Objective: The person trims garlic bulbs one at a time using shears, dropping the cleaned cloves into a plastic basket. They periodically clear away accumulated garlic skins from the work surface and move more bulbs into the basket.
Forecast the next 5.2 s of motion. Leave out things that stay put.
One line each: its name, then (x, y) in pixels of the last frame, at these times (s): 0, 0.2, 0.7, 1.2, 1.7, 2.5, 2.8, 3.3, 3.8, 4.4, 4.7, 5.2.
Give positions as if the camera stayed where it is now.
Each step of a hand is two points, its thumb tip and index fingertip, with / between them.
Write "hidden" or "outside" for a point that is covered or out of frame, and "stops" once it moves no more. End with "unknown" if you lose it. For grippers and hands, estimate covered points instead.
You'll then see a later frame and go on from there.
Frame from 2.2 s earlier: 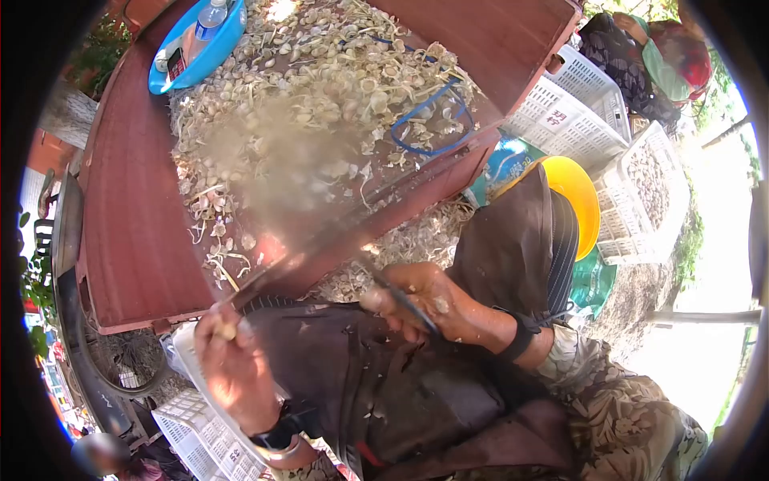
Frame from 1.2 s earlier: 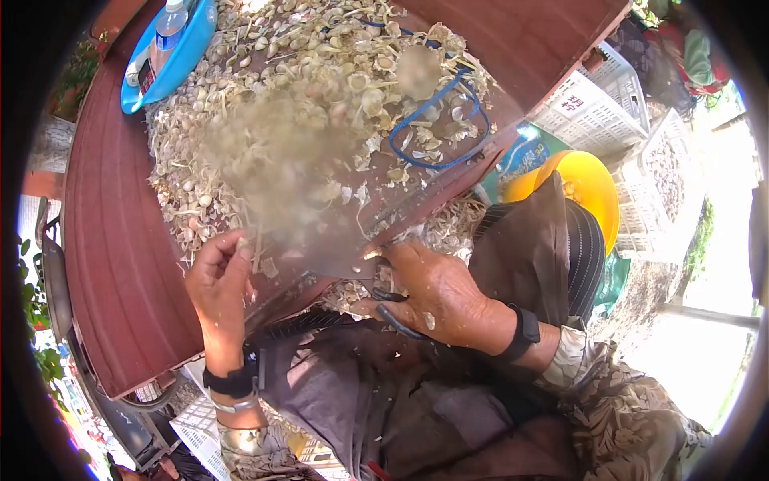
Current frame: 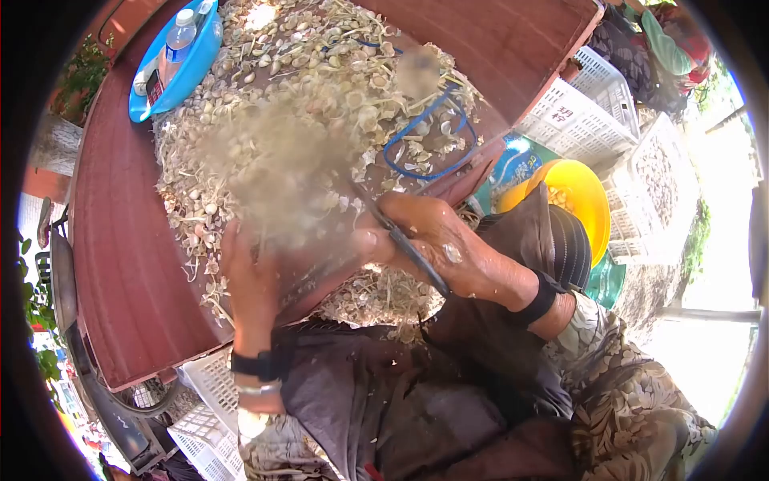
black-handled metal shears: (376, 214) (393, 170) (408, 189) (368, 242) (420, 156) (419, 157) (425, 152) (385, 181) (369, 213) (342, 280) (373, 259) (371, 229)
garlic bulb: hidden hidden (304, 182) (307, 217) hidden hidden hidden hidden hidden hidden hidden hidden
garlic bulb: hidden hidden hidden hidden hidden hidden hidden hidden (202, 234) (276, 272) (234, 327) hidden
left hand: (266, 247)/(252, 220) (342, 217)/(333, 192) (312, 184)/(306, 171) (317, 218)/(304, 206) (255, 211)/(254, 192) (270, 188)/(264, 185) (223, 298)/(219, 293) (183, 251)/(182, 246) (204, 238)/(201, 228) (279, 283)/(266, 266) (242, 334)/(232, 320) (212, 257)/(207, 247)
right hand: (369, 246)/(381, 239) (393, 202)/(401, 224) (410, 222)/(428, 209) (380, 282)/(403, 250) (436, 156)/(381, 218) (434, 163)/(400, 224) (438, 159)/(409, 220) (390, 191)/(378, 247) (366, 242)/(378, 257) (353, 324)/(376, 290) (376, 276)/(389, 301) (361, 251)/(389, 275)

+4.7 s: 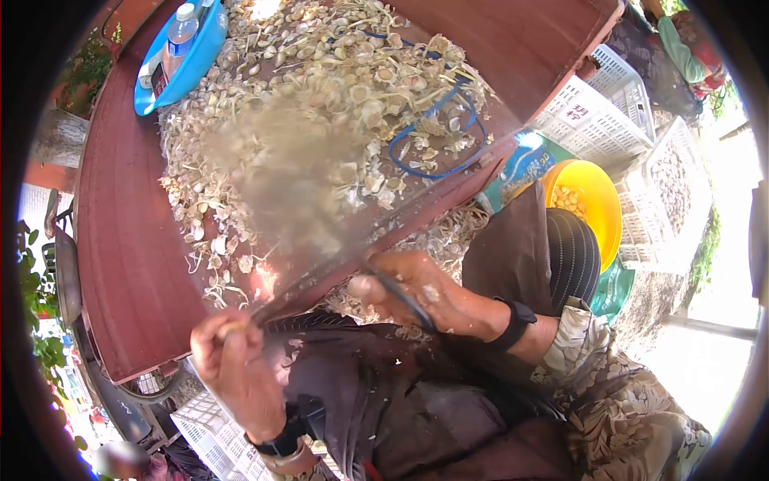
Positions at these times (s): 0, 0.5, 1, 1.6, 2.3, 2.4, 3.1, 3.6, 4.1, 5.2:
black-handled metal shears: (368, 267) (368, 233) (348, 262) (339, 298) (357, 239) (347, 250) (322, 279) (349, 267) (362, 210) (701, 216)
garlic bulb: hidden hidden (217, 261) (286, 289) hidden hidden hidden hidden hidden hidden
garlic bulb: hidden hidden hidden hidden hidden hidden (251, 267) (262, 292) hidden hidden
left hand: (236, 337)/(226, 322) (212, 253)/(208, 243) (211, 254)/(216, 246) (282, 296)/(275, 285) (200, 394)/(193, 379) (198, 343)/(197, 328) (252, 275)/(243, 264) (262, 298)/(261, 287) (202, 212)/(201, 212) (201, 396)/(190, 379)
right hand: (368, 287)/(385, 309) (357, 257)/(386, 281) (348, 302)/(381, 274) (360, 332)/(382, 309) (360, 244)/(355, 291) (349, 261)/(356, 301) (332, 320)/(362, 278) (349, 284)/(370, 324) (362, 226)/(374, 277) (648, 229)/(647, 217)

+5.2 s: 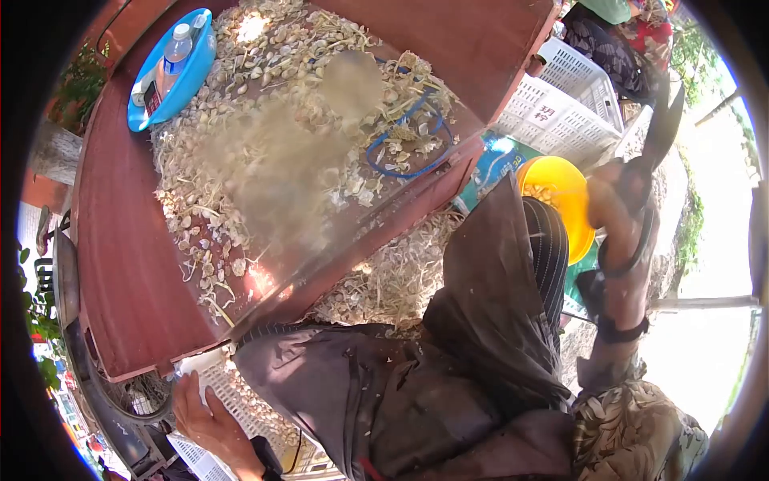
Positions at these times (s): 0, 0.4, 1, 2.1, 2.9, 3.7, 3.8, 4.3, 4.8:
black-handled metal shears: (645, 166) (587, 129) (363, 218) (365, 304) (393, 289) (369, 238) (367, 234) (376, 230) (377, 231)
garlic bulb: hidden hidden (287, 230) (295, 309) (233, 359) hidden hidden hidden hidden
left hand: (198, 390)/(188, 375) (329, 197)/(323, 173) (273, 232)/(293, 220) (297, 316)/(291, 292) (233, 365)/(224, 340) (267, 251)/(269, 241) (230, 213)/(227, 196) (185, 241)/(186, 238) (193, 227)/(196, 212)
right hand: (595, 186)/(595, 179) (556, 164)/(555, 152) (367, 232)/(365, 219) (398, 331)/(410, 290) (385, 318)/(411, 323) (361, 256)/(388, 258) (360, 256)/(384, 254) (361, 248)/(386, 252) (366, 252)/(386, 253)

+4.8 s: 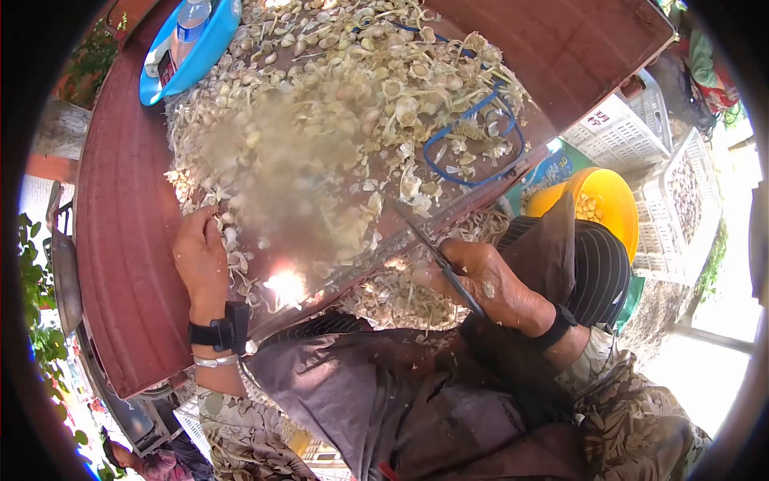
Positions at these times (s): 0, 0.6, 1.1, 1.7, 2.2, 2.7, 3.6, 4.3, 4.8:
black-handled metal shears: (435, 253) (398, 271) (418, 340) (429, 363) (485, 374) (711, 259) (446, 293) (388, 379) (426, 361)
garlic bulb: (219, 222) (275, 263) (339, 340) (380, 379) (408, 404) (237, 421) hidden hidden hidden
garlic bulb: hidden hidden hidden hidden hidden hidden (218, 225) (305, 382) (354, 390)
left hand: (207, 224)/(210, 206) (284, 265)/(290, 246) (351, 350)/(360, 331) (402, 383)/(409, 360) (413, 412)/(408, 392) (242, 429)/(226, 412) (218, 223)/(220, 207) (299, 397)/(292, 369) (346, 400)/(350, 374)
right hand: (422, 281)/(441, 276) (410, 312)/(443, 268) (429, 381)/(461, 346) (403, 395)/(415, 372) (449, 425)/(442, 408) (690, 264)/(693, 253) (430, 334)/(451, 314) (393, 413)/(422, 380) (401, 399)/(401, 385)

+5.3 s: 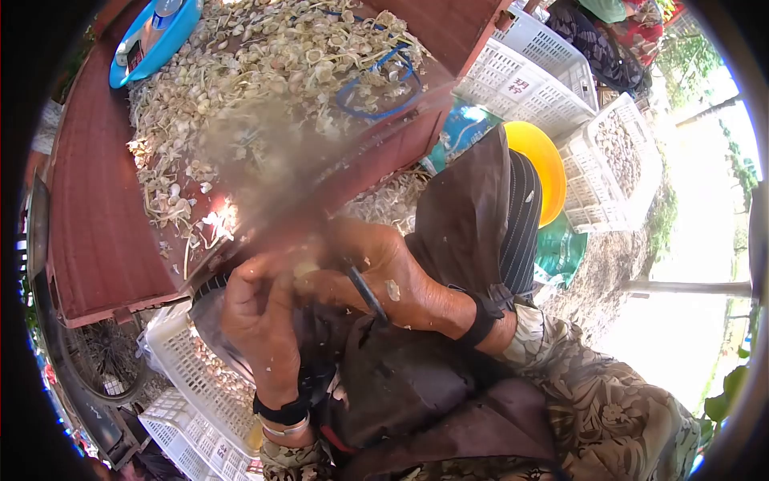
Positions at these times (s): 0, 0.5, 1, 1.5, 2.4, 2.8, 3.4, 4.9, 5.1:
black-handled metal shears: (336, 250) (347, 225) (353, 237) (365, 239) (370, 262) (591, 143) (379, 174) (252, 91) (256, 90)
garlic bulb: (305, 271) (320, 269) (327, 262) (334, 255) (361, 285) hidden hidden hidden hidden
left hand: (285, 273)/(285, 262) (296, 263)/(290, 244) (320, 268)/(321, 267) (311, 264)/(315, 262) (347, 302)/(346, 296) (312, 294)/(308, 282) (173, 179)/(176, 163) (223, 114)/(223, 102) (218, 120)/(218, 110)
right hand: (306, 284)/(325, 267) (321, 271)/(323, 269) (326, 277)/(334, 264) (342, 270)/(353, 258) (354, 303)/(372, 284) (564, 172)/(556, 165) (361, 211)/(371, 190) (259, 84)/(279, 142) (268, 80)/(280, 140)

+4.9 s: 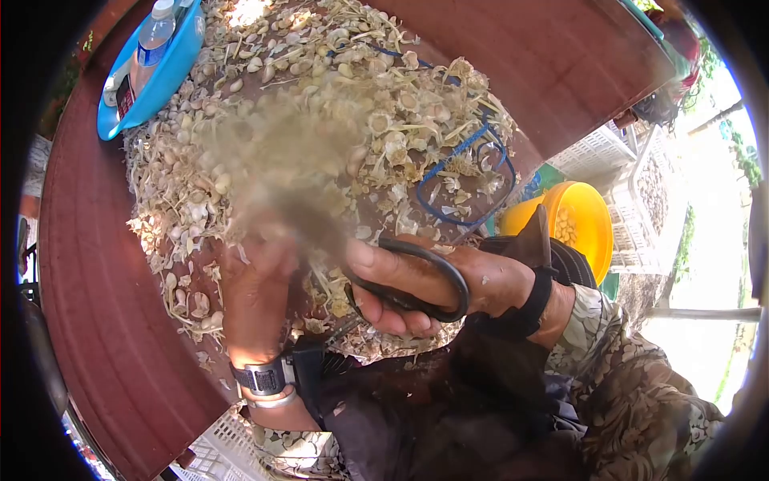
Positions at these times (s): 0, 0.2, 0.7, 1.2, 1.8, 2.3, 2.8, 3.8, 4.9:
black-handled metal shears: (330, 238) (337, 235) (378, 204) (357, 202) (351, 192) (368, 210) (355, 230) (363, 321) (344, 326)
garlic bulb: (258, 228) (261, 223) (268, 236) (303, 254) hidden hidden hidden hidden hidden
garlic bulb: hidden hidden hidden hidden hidden hidden (197, 307) (242, 358) hidden
left hand: (269, 240)/(259, 207) (260, 239)/(252, 212) (277, 235)/(265, 215) (310, 260)/(303, 227) (261, 267)/(261, 245) (230, 475)/(219, 459) (195, 304)/(194, 299) (238, 391)/(230, 367) (222, 330)/(212, 313)
right hand: (354, 244)/(389, 320) (366, 233)/(389, 316) (381, 249)/(404, 227) (345, 245)/(372, 219) (376, 230)/(398, 186) (376, 271)/(408, 234) (385, 278)/(408, 241) (389, 364)/(398, 365) (378, 367)/(382, 297)

